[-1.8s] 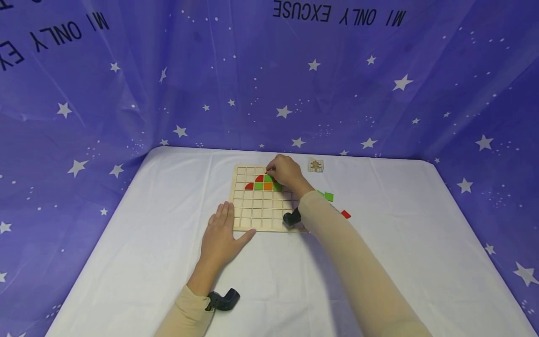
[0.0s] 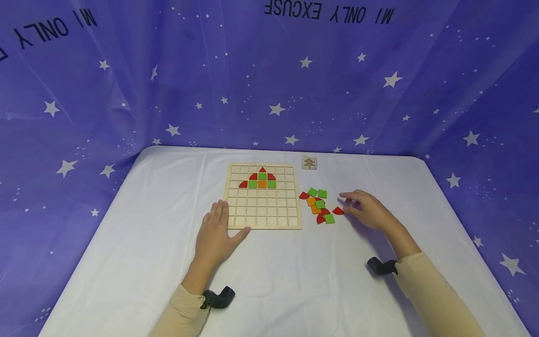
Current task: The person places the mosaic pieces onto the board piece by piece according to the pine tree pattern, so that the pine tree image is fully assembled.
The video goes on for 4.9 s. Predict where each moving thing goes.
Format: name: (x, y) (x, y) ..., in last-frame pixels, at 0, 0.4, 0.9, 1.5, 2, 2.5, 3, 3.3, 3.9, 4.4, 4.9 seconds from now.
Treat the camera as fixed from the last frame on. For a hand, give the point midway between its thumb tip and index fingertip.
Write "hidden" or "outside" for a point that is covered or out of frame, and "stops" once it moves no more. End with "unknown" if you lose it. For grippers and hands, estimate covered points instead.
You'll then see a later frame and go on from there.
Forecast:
red quarter-circle tile: (338, 212) (338, 210) (341, 209) (343, 209) (344, 209) (345, 210) (346, 209) (345, 209) (342, 203) (307, 186) (286, 182)
right hand: (341, 203) (338, 212) (341, 212) (341, 212) (342, 212) (343, 213) (343, 213) (342, 213) (338, 208) (304, 189) (281, 185)

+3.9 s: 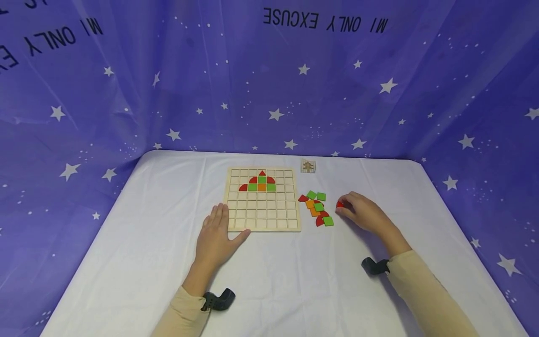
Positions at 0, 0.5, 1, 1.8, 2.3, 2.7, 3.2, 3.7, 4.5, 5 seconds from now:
red quarter-circle tile: (340, 205) (306, 188) (285, 185) (280, 186) stops
right hand: (337, 210) (303, 192) (281, 188) (275, 188) (275, 188) (276, 190) (283, 189) (317, 190) (324, 199) (324, 197)

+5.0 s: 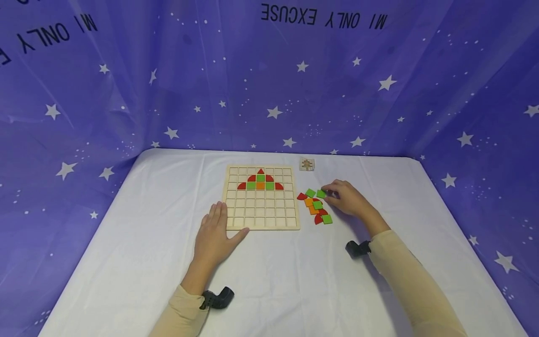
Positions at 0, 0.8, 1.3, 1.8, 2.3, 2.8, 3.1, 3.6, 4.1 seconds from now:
red quarter-circle tile: (302, 197) (301, 196) (302, 196) (303, 192) (305, 188) (307, 189) (307, 190) (307, 189) (295, 186)
right hand: (323, 196) (300, 199) (299, 198) (299, 194) (298, 191) (303, 192) (304, 192) (305, 194) (293, 189)

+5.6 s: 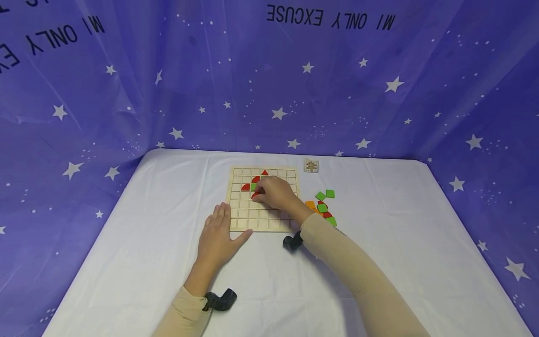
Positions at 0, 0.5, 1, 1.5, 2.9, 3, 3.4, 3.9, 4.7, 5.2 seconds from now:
green square tile: (330, 194) (330, 194) (330, 194) (330, 194) (331, 196) (331, 195) (327, 191) (286, 191) (264, 198) (264, 196)
right hand: (253, 198) (252, 199) (251, 199) (253, 200) (330, 197) (330, 197) (326, 193) (284, 193) (261, 201) (261, 199)

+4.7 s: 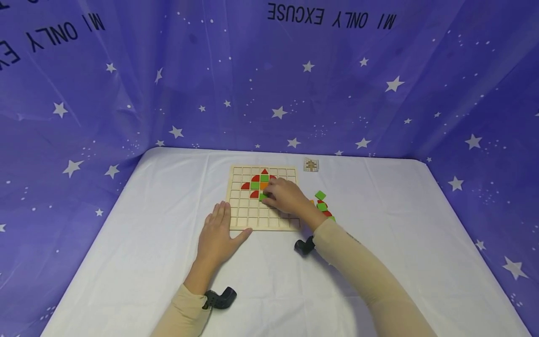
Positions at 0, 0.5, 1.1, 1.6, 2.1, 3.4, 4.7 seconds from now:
right hand: (261, 200) (261, 198) (261, 198) (263, 200) (301, 198) (320, 224) (316, 222)

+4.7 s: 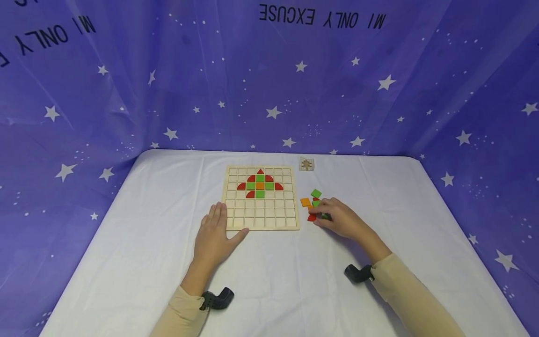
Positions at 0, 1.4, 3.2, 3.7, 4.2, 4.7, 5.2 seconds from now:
red quarter-circle tile: (312, 218) (309, 216) (270, 193) stops
right hand: (312, 220) (307, 220) (268, 197) (267, 196) (266, 196) (268, 196) (269, 199)

